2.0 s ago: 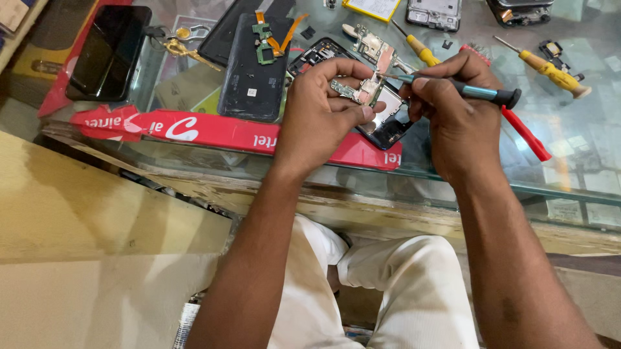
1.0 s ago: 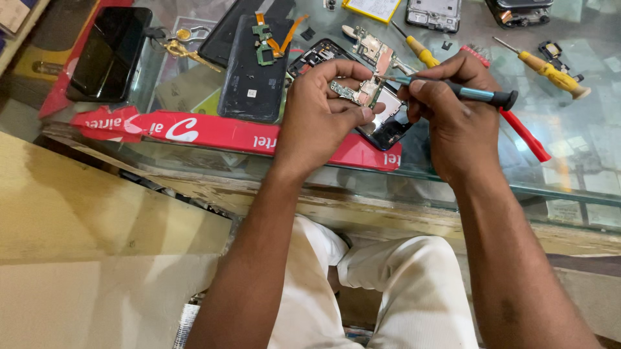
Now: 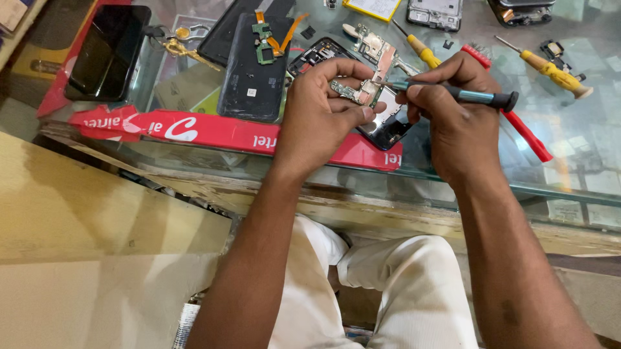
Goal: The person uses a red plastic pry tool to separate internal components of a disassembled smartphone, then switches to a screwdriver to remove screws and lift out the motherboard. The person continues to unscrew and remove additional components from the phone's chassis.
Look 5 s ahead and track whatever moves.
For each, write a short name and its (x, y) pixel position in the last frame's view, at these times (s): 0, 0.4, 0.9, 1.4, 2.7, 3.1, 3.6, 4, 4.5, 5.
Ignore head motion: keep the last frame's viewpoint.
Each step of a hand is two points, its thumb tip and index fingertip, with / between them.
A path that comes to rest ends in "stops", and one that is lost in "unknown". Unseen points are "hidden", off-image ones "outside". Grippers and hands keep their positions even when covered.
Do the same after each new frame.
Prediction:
black and teal screwdriver: (456, 95) (459, 93) (457, 94) (453, 94) (457, 94) (453, 97) (447, 98) (447, 96) (443, 103) (445, 101)
right hand: (419, 86)/(426, 83) (419, 87)/(426, 85) (418, 87)/(424, 85) (416, 89)/(422, 86) (417, 89)/(423, 85) (415, 91)/(420, 87) (412, 92)/(417, 89) stops

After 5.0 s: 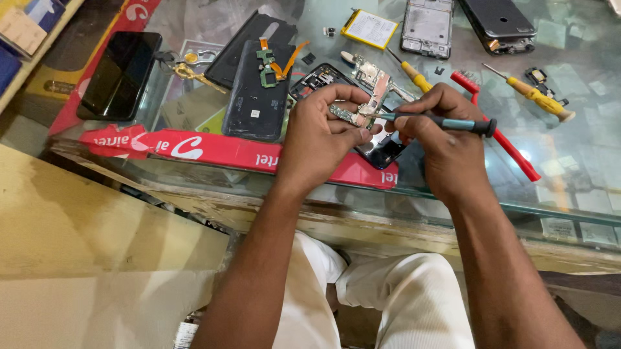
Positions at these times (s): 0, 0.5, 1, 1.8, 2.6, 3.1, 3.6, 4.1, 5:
black and teal screwdriver: (439, 122) (440, 119) (443, 120) (446, 121) (454, 117) (451, 118) (446, 122) (445, 124) (449, 119)

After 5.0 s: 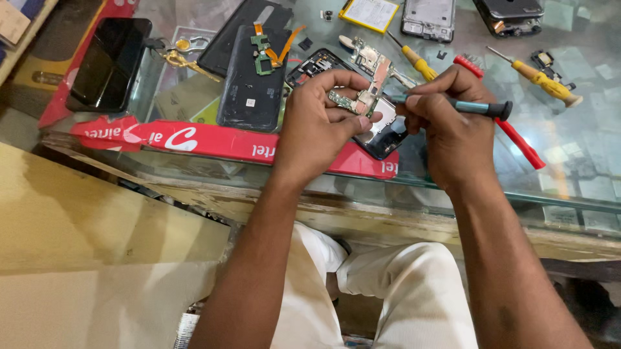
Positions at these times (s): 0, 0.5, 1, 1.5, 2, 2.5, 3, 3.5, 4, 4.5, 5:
right hand: (413, 103)/(420, 102) (410, 103)/(415, 103) (411, 99)/(417, 97) (413, 97)/(418, 95) (411, 97)/(417, 96) (411, 96)/(417, 95) (410, 98)/(416, 96) (413, 97)/(419, 95) (416, 95)/(418, 93) (411, 101)/(409, 96) (415, 97)/(414, 95)

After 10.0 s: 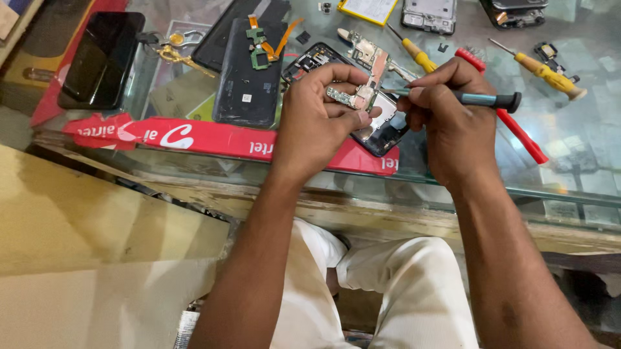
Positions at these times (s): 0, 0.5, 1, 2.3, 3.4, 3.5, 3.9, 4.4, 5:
black and teal screwdriver: (458, 98) (457, 105) (430, 108) (482, 103) (454, 123) (464, 121) (437, 126) (442, 144) (428, 141)
phone motherboard: (369, 79) (365, 78) (367, 82) (361, 92) (307, 266) (309, 261) (303, 262) (299, 250) (352, 106)
open black phone chassis: (347, 99) (347, 99) (347, 99) (347, 99) (386, 89) (390, 86) (374, 79) (386, 95) (363, 106)
left hand: (366, 116)/(364, 81) (365, 112)/(362, 76) (363, 119)/(356, 82) (371, 116)/(364, 99) (318, 299)/(310, 284) (321, 296)/(312, 278) (315, 295)/(307, 275) (313, 284)/(302, 266) (367, 140)/(364, 125)
right hand: (417, 96)/(417, 99) (424, 88)/(415, 94) (397, 108)/(400, 98) (476, 65)/(455, 88) (408, 126)/(449, 98) (426, 103)/(457, 97) (419, 104)/(431, 106) (404, 114)/(432, 118) (396, 131)/(404, 118)

